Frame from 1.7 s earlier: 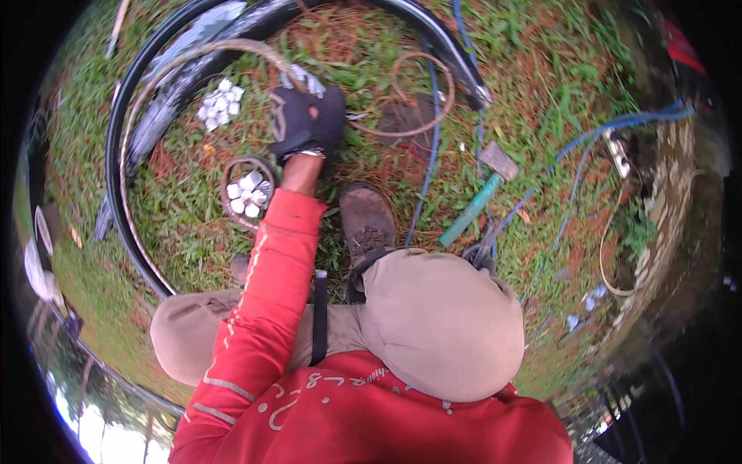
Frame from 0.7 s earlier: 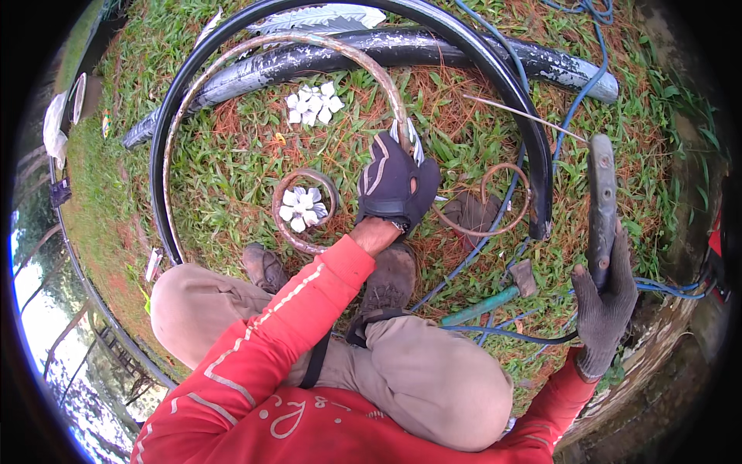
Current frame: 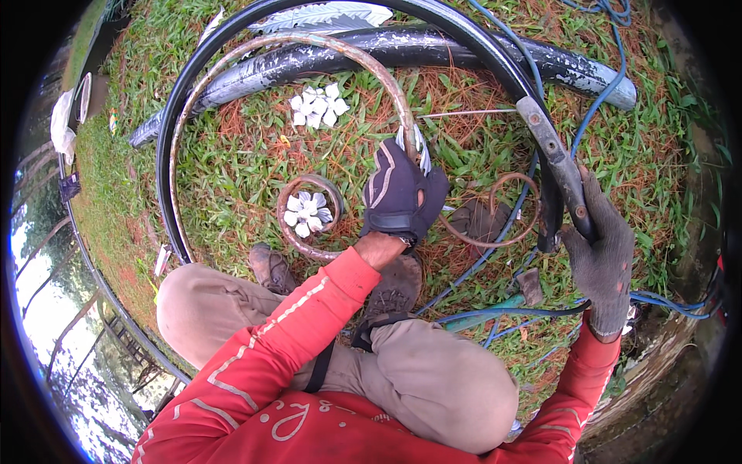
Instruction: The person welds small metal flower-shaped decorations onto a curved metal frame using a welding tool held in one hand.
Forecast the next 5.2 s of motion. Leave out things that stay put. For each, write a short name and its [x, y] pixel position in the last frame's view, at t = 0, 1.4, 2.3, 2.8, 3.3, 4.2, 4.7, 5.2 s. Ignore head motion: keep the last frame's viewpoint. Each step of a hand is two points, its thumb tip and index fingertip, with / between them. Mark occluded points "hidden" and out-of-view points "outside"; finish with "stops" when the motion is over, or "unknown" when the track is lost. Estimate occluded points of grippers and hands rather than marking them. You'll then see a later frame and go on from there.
welding electrode holder with rod: [561, 165] [560, 167] [561, 170] [558, 170] [556, 170] [586, 171] [555, 181] [552, 180]
left hand: [438, 171]/[403, 157] [435, 170]/[406, 154] [434, 174]/[401, 150] [440, 174]/[407, 160] [441, 174]/[426, 174] [440, 174]/[416, 156] [438, 173]/[405, 157] [440, 174]/[406, 156]
right hand: [575, 236]/[586, 169] [580, 234]/[587, 173] [575, 231]/[585, 172] [577, 239]/[585, 176] [570, 238]/[582, 179] [581, 241]/[606, 186] [563, 248]/[579, 192] [561, 247]/[577, 193]

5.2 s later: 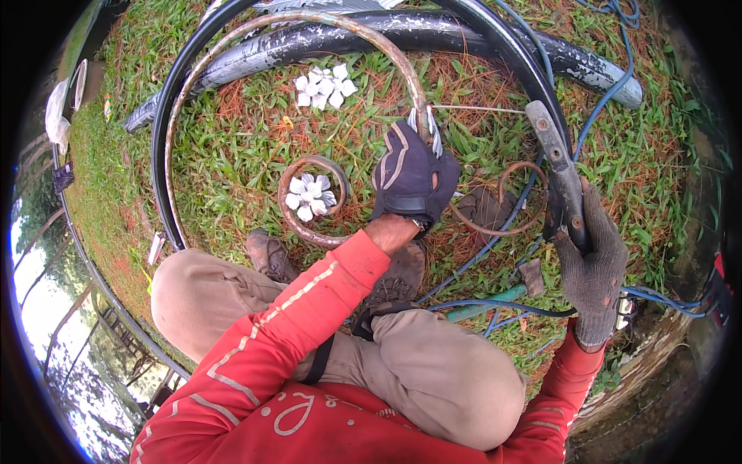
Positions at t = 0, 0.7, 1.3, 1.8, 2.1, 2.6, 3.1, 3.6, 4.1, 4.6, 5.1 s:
welding electrode holder with rod: [561, 169] [587, 174] [557, 297] [507, 290] [502, 287] [498, 285] [499, 282] [498, 283] [504, 282] [502, 284] [512, 278]
left hand: [448, 159]/[414, 140] [448, 167]/[428, 137] [445, 150]/[403, 135] [411, 143]/[410, 137] [405, 143]/[403, 145] [404, 140]/[401, 133] [404, 131]/[399, 130] [410, 142]/[403, 136] [413, 145]/[405, 140] [410, 146]/[404, 142] [418, 146]/[403, 147]
right hand: [569, 237]/[585, 184] [577, 240]/[605, 195] [530, 338]/[566, 317] [499, 335]/[522, 321] [499, 337]/[519, 322] [505, 336]/[515, 318] [498, 336]/[515, 317] [497, 336]/[515, 314] [504, 340]/[523, 321] [501, 335]/[519, 317] [497, 331]/[526, 312]

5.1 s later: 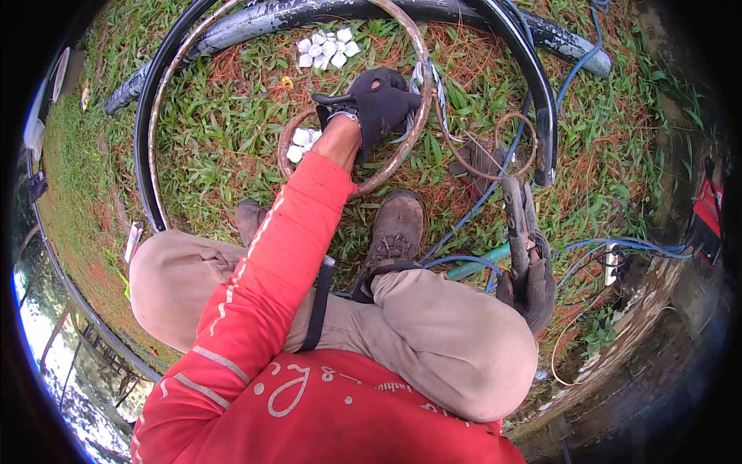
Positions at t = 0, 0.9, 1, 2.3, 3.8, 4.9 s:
welding electrode holder with rod: [518, 223] [526, 226] [526, 225] [534, 145] [504, 136] [506, 132]
silver metal leaf ornament: [425, 81] [432, 88] [431, 87] [439, 88] [442, 86] [443, 83]
left hand: [426, 104]/[412, 105] [428, 116]/[410, 107] [428, 116]/[410, 107] [437, 103]/[423, 112] [442, 95]/[434, 108] [444, 95]/[435, 105]
right hand: [508, 278]/[537, 252] [513, 278]/[539, 256] [513, 278]/[540, 257] [527, 215]/[557, 176] [518, 204]/[526, 155] [521, 202]/[532, 156]

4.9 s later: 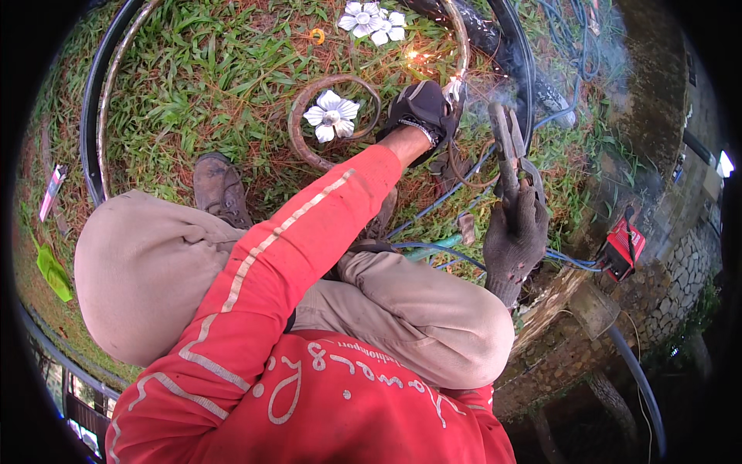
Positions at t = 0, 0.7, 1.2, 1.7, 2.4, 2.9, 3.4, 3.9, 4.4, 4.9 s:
welding electrode holder with rod: [510, 157] [507, 155] [552, 156] [531, 142] [526, 139] [523, 136] [532, 134] [527, 138] [522, 138] [532, 128]
left hand: [452, 103]/[435, 106] [452, 102]/[436, 103] [458, 102]/[438, 106] [454, 101]/[433, 97] stops
right hand: [504, 209]/[528, 181] [504, 208]/[524, 177] [534, 217]/[565, 187] [535, 205]/[559, 164] [533, 200]/[551, 159] [531, 199]/[552, 158] [532, 201]/[554, 166] [532, 199]/[551, 159] [533, 198]/[550, 159] [545, 198]/[558, 156]

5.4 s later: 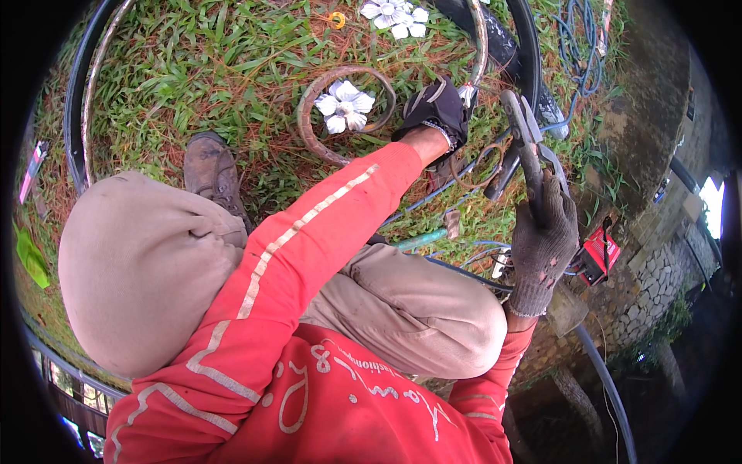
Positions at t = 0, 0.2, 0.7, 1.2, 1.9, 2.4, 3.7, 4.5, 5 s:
right hand: [534, 207]/[551, 174] [533, 206]/[550, 173] [531, 208]/[550, 174] [523, 210]/[545, 181] [531, 206]/[557, 173] [529, 205]/[552, 171] [530, 207]/[555, 174] [528, 208]/[553, 174] [522, 205]/[539, 183]

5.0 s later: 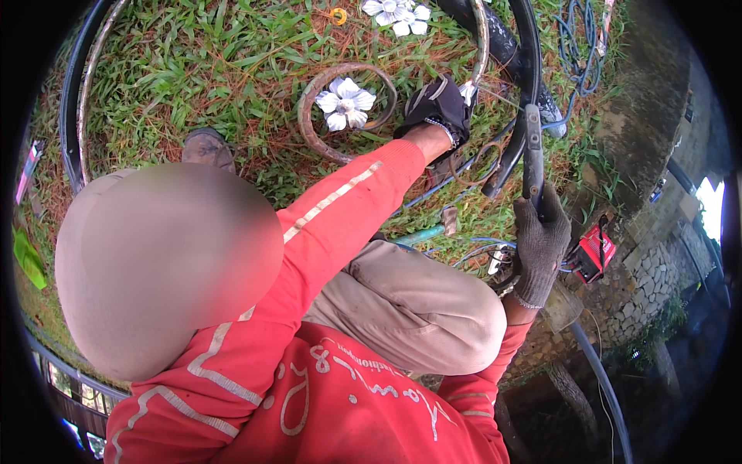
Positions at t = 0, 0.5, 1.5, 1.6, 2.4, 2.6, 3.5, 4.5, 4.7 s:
welding electrode holder with rod: [533, 157] [537, 151] [530, 149] stops
left hand: [470, 100]/[448, 98] [473, 100]/[445, 95] [464, 131]/[453, 110] [466, 132]/[457, 115] [470, 134]/[463, 128] [471, 135]/[464, 130] [470, 134]/[462, 129] [471, 131]/[461, 127] [471, 138]/[462, 137]
right hand: [521, 204]/[538, 183] [530, 203]/[544, 179] [527, 212]/[558, 168] [524, 210]/[555, 163] [522, 208]/[552, 164] [525, 208]/[550, 161] [517, 206]/[552, 163] [520, 208]/[550, 161] [521, 204]/[548, 158]

